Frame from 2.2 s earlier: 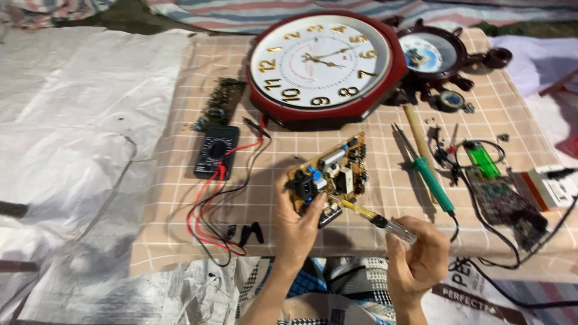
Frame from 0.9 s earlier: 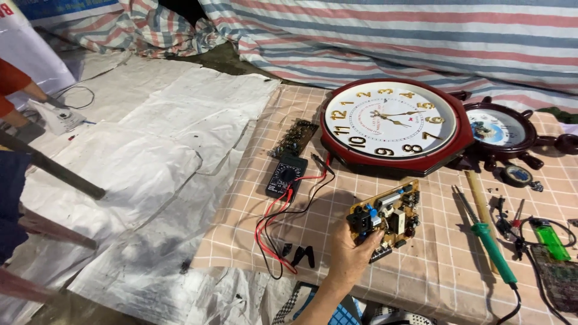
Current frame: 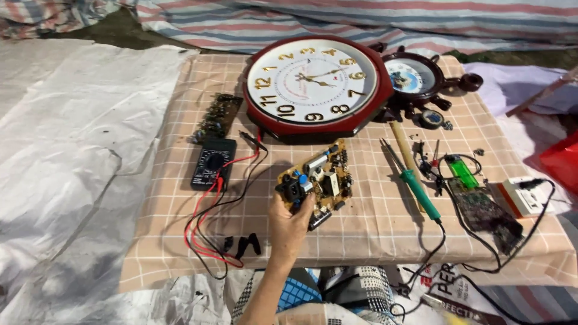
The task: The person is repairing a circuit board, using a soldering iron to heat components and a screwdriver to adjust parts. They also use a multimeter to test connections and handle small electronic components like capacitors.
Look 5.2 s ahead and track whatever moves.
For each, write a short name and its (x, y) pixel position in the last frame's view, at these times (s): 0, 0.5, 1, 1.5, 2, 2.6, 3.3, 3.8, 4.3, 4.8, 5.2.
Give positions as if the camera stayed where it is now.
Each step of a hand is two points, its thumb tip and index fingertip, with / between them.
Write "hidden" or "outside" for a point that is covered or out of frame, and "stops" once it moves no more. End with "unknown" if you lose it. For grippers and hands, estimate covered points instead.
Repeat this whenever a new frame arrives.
left hand: (319, 198)/(304, 187) (318, 206)/(310, 194) (319, 206)/(312, 197) (319, 207)/(313, 197) (320, 205)/(312, 196) (320, 206)/(313, 194) (317, 203)/(307, 195) stops

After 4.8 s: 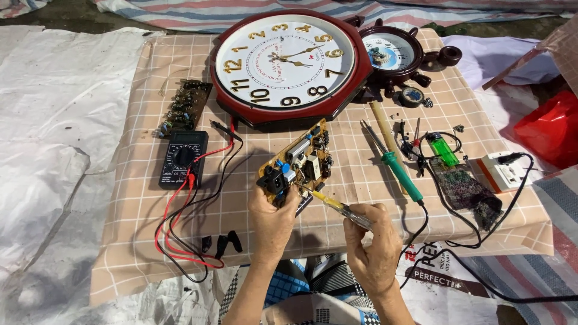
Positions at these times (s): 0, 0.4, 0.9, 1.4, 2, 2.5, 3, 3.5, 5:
left hand: (295, 191)/(286, 181) (295, 191)/(286, 181) (295, 192)/(287, 183) (295, 192)/(286, 180) (293, 192)/(283, 180) (287, 191)/(285, 179) (282, 186)/(282, 176) (283, 186)/(282, 176) (288, 187)/(285, 176)
right hand: (347, 219)/(354, 205) (347, 217)/(351, 206) (352, 211)/(357, 205) (347, 214)/(354, 206) (338, 213)/(344, 220) (348, 212)/(352, 205) (341, 213)/(346, 201) (360, 215)/(364, 206) (346, 214)/(352, 207)

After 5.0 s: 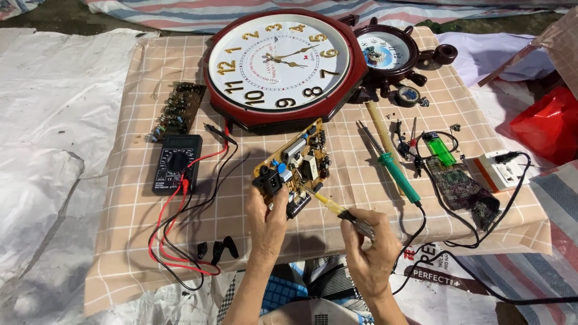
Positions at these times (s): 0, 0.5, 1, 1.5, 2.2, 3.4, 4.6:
yellow screwdriver with clear handle: (343, 214) (338, 218) (337, 211) (342, 210) (333, 211) (335, 203) (331, 196)
left hand: (285, 193)/(282, 183) (286, 193)/(281, 184) (287, 196)/(285, 185) (292, 194)/(285, 186) (280, 185)/(276, 178) (283, 185)/(283, 181) (285, 180)/(267, 176)
right hand: (344, 221)/(350, 213) (336, 227)/(344, 216) (339, 217)/(345, 211) (349, 220)/(349, 209) (337, 216)/(340, 207) (343, 201)/(346, 203) (337, 211)/(338, 196)

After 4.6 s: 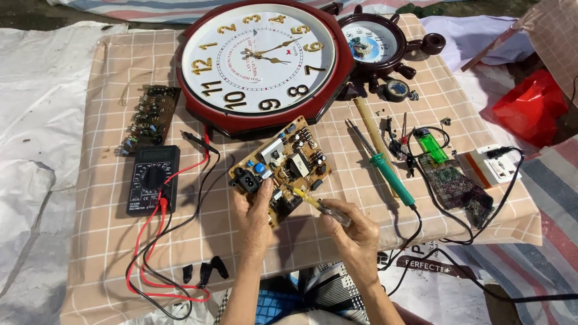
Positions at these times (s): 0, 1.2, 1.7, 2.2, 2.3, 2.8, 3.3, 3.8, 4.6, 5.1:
left hand: (270, 189)/(250, 183) (267, 190)/(262, 184) (266, 190)/(263, 182) (266, 191)/(262, 183) (267, 191)/(262, 183) (265, 190)/(264, 182) (266, 191)/(262, 184) (270, 195)/(270, 183) (265, 190)/(261, 183) (266, 194)/(253, 175)
right hand: (326, 221)/(327, 204) (329, 212)/(335, 201) (326, 212)/(331, 200) (320, 211)/(331, 207) (318, 213)/(330, 213) (317, 224)/(320, 214) (318, 222)/(324, 212) (325, 220)/(330, 206) (324, 224)/(324, 207) (328, 227)/(328, 205)

